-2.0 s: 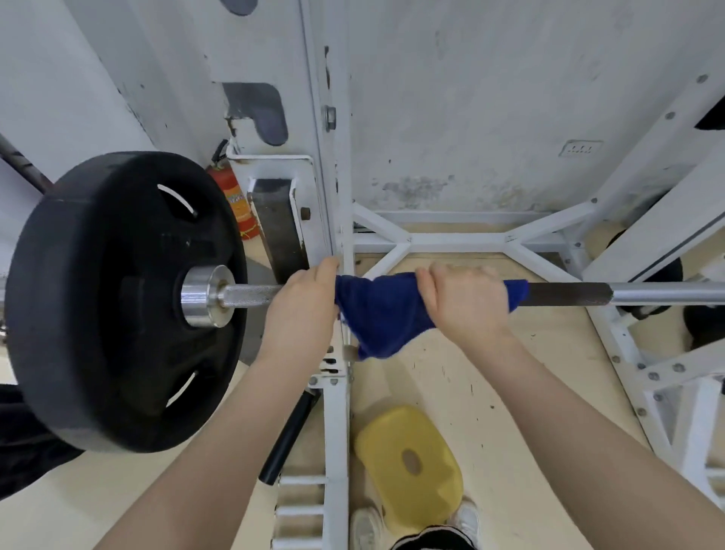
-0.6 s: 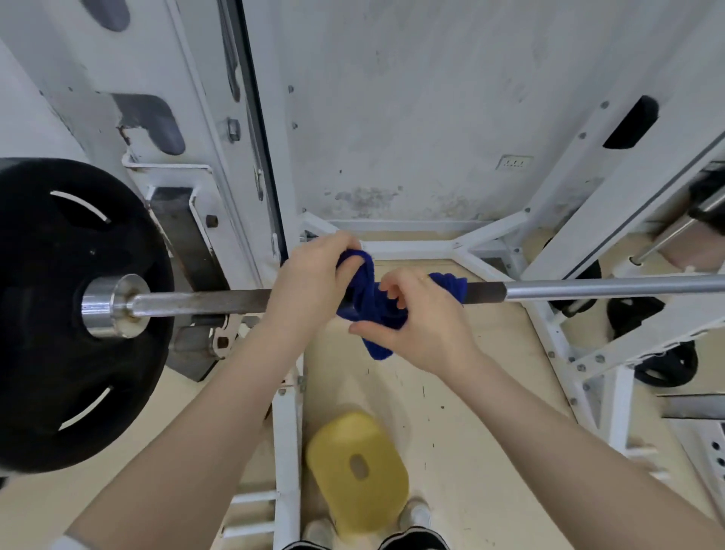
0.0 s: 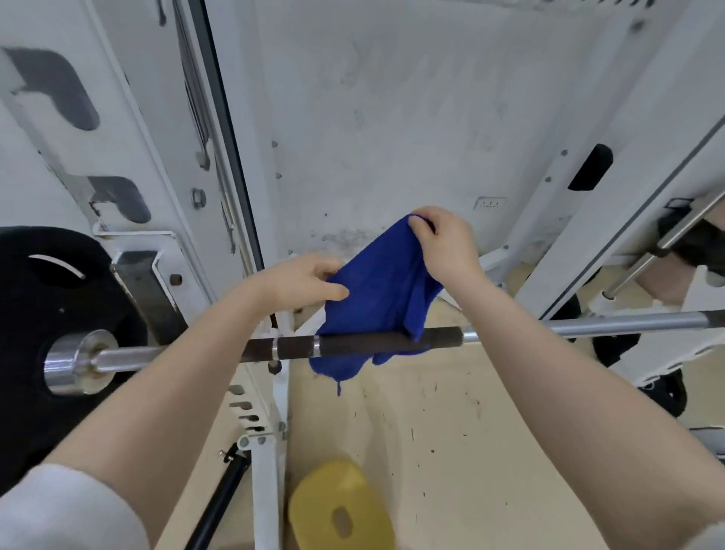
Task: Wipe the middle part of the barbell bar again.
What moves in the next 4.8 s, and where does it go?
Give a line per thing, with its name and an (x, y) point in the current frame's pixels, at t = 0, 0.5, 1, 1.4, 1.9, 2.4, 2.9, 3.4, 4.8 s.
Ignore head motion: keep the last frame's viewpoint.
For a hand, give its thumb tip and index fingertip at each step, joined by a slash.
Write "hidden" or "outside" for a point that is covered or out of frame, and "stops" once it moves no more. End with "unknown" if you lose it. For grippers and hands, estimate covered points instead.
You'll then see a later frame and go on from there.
blue towel: (379, 293) (374, 257) (368, 286) (381, 301) (352, 339) (317, 366) (303, 390) (312, 386) (389, 371)
left hand: (349, 292)/(354, 292) (351, 221)/(362, 230) (370, 262)/(380, 235) (360, 274)/(382, 247) (277, 347)/(278, 319) (255, 349)/(250, 341) (253, 359)/(237, 326) (255, 357)/(247, 327) (312, 353)/(312, 321)
right hand: (418, 214)/(405, 218) (393, 229)/(392, 231) (389, 255)/(367, 234) (429, 259)/(433, 256) (343, 343)/(374, 339) (333, 320)/(347, 338) (297, 321)/(313, 325) (304, 313)/(318, 320) (409, 315)/(417, 331)

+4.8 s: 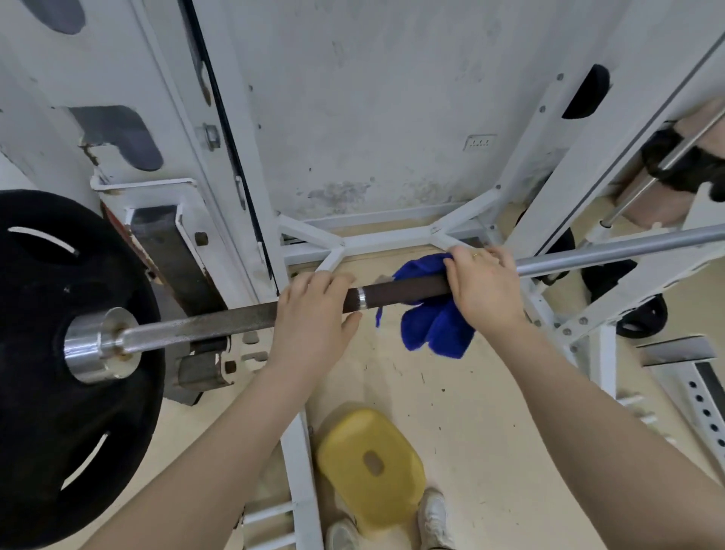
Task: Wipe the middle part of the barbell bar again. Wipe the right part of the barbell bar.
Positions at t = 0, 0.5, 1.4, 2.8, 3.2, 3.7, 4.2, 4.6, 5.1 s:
blue towel: (435, 315) (463, 315) (343, 332) (546, 246) (544, 289) outside outside outside outside
left hand: (358, 305)/(351, 272) (365, 308)/(361, 286) (284, 308)/(293, 279) (361, 321)/(353, 303) (530, 281)/(509, 240) outside outside (716, 197)/(705, 201) (718, 231)/(695, 229)
right hand: (454, 254)/(459, 271) (476, 249)/(483, 262) (355, 278)/(370, 288) (561, 239)/(563, 255) (577, 251)/(560, 265) outside outside outside/(721, 218) (704, 230)/(718, 234)

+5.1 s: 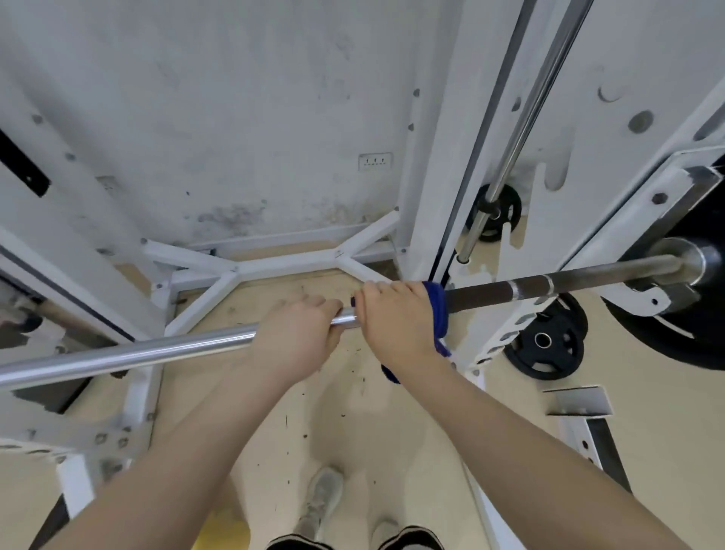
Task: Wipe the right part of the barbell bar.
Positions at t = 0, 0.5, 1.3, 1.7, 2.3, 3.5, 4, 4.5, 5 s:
blue towel: (437, 320) (454, 322) (419, 353) (411, 346) (517, 328) (554, 284) (507, 297) (395, 349) (367, 355)
left hand: (343, 315)/(337, 309) (341, 315)/(337, 298) (352, 315)/(351, 301) (356, 310)/(358, 295) (423, 312)/(418, 288) (444, 315)/(444, 295) (381, 309)/(377, 284) (353, 317)/(354, 296) (356, 315)/(349, 297)
right hand: (366, 307)/(372, 314) (376, 284)/(387, 308) (413, 273)/(413, 287) (425, 284)/(433, 302) (526, 282)/(529, 287) (479, 265)/(486, 282) (430, 270)/(441, 292) (375, 289)/(386, 307) (362, 302)/(367, 311)

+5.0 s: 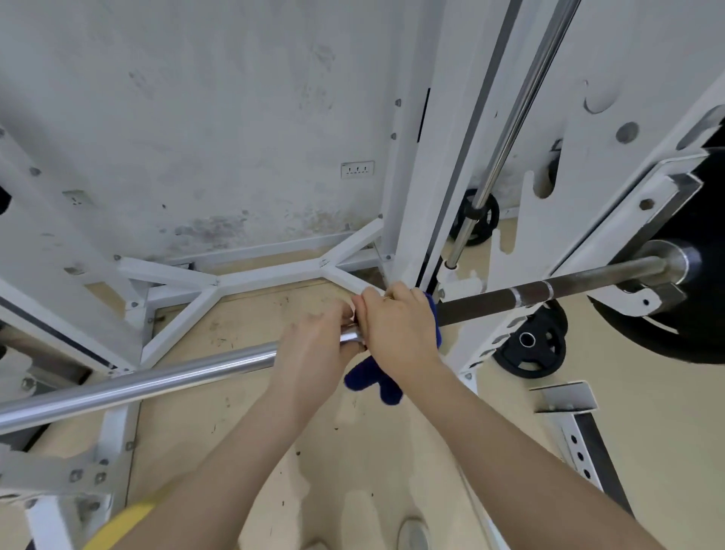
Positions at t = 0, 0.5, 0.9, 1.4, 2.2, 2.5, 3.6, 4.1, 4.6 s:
blue towel: (376, 372) (376, 375) (483, 335) (542, 318) (555, 311) (579, 352) (436, 343) (408, 349) (482, 328)
left hand: (364, 331)/(354, 313) (363, 335)/(353, 321) (361, 333)/(352, 323) (382, 332)/(370, 306) (464, 331)/(458, 316) (463, 327)/(456, 314) (380, 324)/(372, 299) (364, 326)/(355, 305) (363, 330)/(367, 300)
right hand: (367, 317)/(374, 327) (379, 306)/(389, 322) (401, 301)/(409, 316) (457, 292)/(457, 296) (576, 252)/(574, 270) (522, 280)/(522, 291) (447, 294)/(446, 297) (432, 289)/(431, 306) (520, 284)/(515, 283)

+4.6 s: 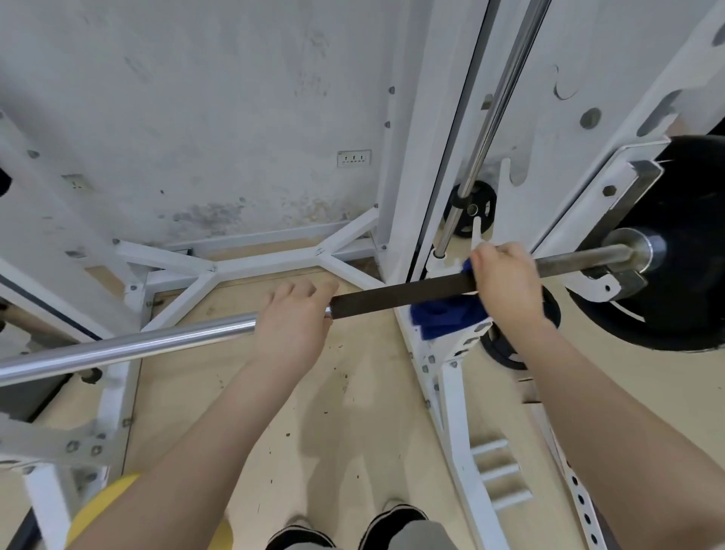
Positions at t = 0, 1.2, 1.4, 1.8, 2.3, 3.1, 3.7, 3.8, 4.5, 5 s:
blue towel: (447, 311) (493, 339) (503, 315) (475, 309) (439, 322) (354, 325) (345, 335) (377, 323) (437, 288) (475, 296)
left hand: (325, 308)/(331, 279) (406, 306)/(404, 290) (406, 306)/(404, 289) (406, 306)/(405, 288) (399, 297)/(407, 271) (326, 303)/(328, 284) (324, 305)/(330, 291) (324, 305)/(331, 293) (350, 320)/(352, 295) (396, 320)/(407, 286)
right hand: (485, 268)/(480, 268) (555, 306)/(538, 307) (536, 307)/(514, 299) (509, 288)/(498, 273) (478, 300)/(472, 275) (370, 310)/(364, 284) (365, 321)/(359, 290) (413, 312)/(413, 285) (430, 315)/(425, 303) (477, 304)/(478, 289)

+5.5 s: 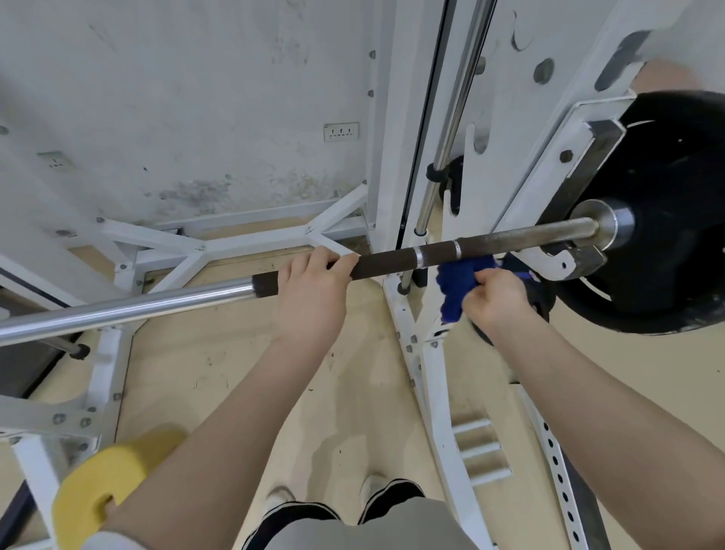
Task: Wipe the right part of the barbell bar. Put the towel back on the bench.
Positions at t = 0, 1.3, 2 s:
blue towel: (462, 284) outside (1, 548)
left hand: (328, 294)/(344, 267) outside outside
right hand: (472, 281)/(472, 272) (16, 505)/outside (51, 509)/(31, 514)

